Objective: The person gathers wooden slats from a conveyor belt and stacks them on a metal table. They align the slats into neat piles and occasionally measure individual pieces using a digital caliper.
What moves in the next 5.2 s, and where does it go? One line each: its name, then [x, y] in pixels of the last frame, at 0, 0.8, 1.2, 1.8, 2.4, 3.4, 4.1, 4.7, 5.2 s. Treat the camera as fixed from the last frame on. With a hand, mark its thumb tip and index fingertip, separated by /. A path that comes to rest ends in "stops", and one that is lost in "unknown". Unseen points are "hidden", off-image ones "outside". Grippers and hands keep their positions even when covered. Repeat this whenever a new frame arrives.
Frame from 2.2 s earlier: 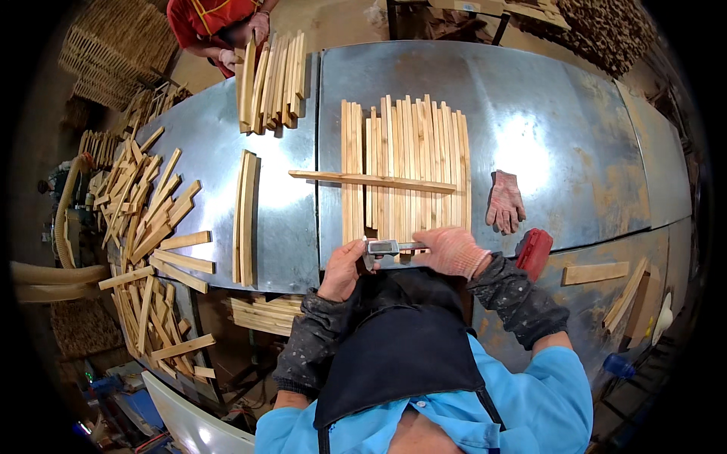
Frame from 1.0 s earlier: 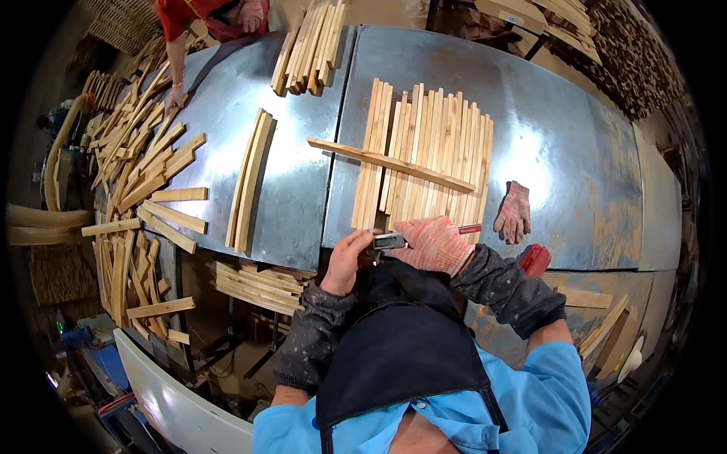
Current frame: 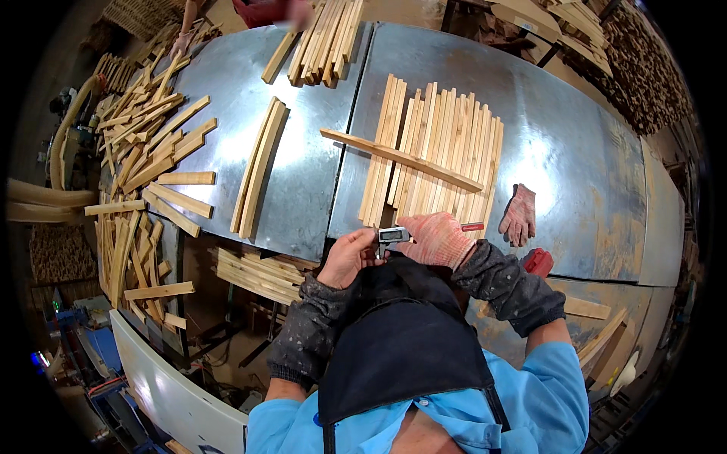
left hand: [369, 231]/[381, 233] [371, 238]/[379, 236] [392, 240]/[387, 235] [394, 240]/[389, 234] [396, 237]/[391, 230] [384, 235]/[387, 234] [382, 232]/[387, 230] [388, 226]/[388, 229] [381, 222]/[387, 227]

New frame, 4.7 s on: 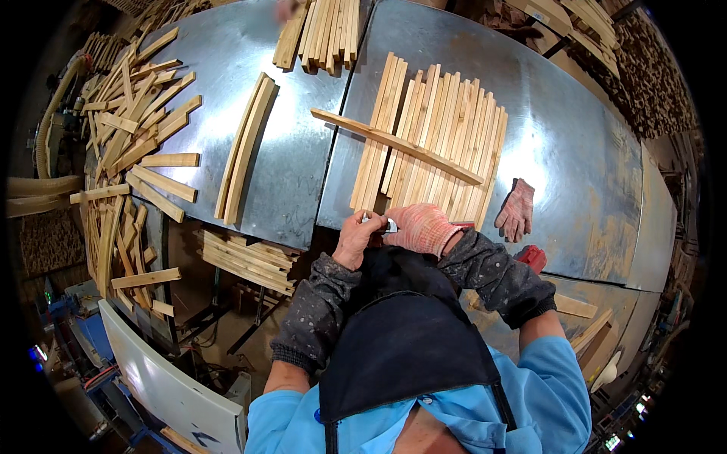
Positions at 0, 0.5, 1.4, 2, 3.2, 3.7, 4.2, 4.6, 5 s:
digital caliper: [390, 225] [390, 223] [388, 226] [390, 224] [388, 213] [385, 214] [389, 212] [388, 203] [380, 214]
left hand: [382, 218]/[381, 220] [374, 213]/[380, 218] [378, 220]/[378, 220] [381, 219]/[381, 220] [360, 215]/[367, 221] [359, 214]/[367, 209] [349, 214]/[361, 221] [347, 232]/[356, 245] [355, 221]/[371, 229]
right hand: [385, 241]/[397, 225] [385, 238]/[396, 223] [379, 243]/[396, 223] [380, 243]/[398, 223] [393, 225]/[398, 204] [389, 225]/[396, 212] [394, 225]/[394, 199] [392, 219]/[394, 193] [386, 226]/[383, 201]

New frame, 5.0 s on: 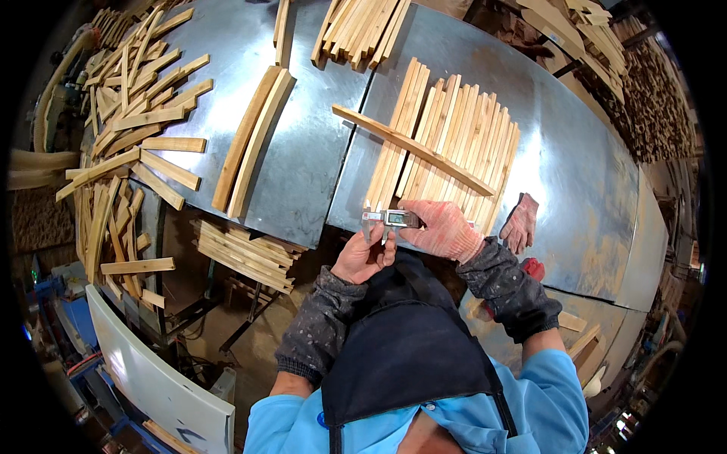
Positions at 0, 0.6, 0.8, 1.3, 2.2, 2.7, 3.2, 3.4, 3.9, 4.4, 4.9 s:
left hand: [373, 223]/[389, 233] [342, 232]/[376, 238] [353, 231]/[377, 242] [363, 232]/[382, 239] [397, 232]/[392, 222] [397, 231]/[393, 222] [394, 230]/[390, 221] [393, 231]/[389, 221] [378, 226]/[387, 217] [380, 222]/[388, 215] [377, 217]/[387, 209]
right hand: [406, 231]/[404, 205] [398, 240]/[394, 213] [394, 243]/[393, 213] [397, 244]/[403, 224] [402, 239]/[406, 220] [401, 236]/[406, 223] [399, 234]/[405, 224] [396, 234]/[405, 223] [392, 236]/[404, 223] [392, 233]/[405, 220] [392, 228]/[404, 217]

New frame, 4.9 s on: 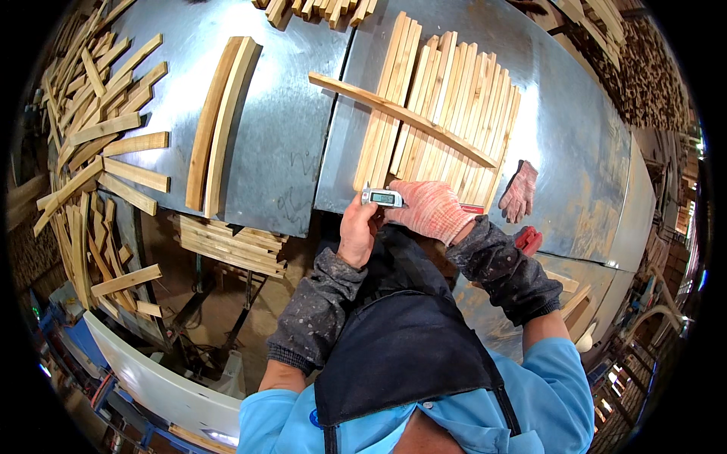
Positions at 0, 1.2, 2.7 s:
right hand: [390, 214]/[402, 199] [387, 197]/[391, 205] [392, 213]/[390, 215]

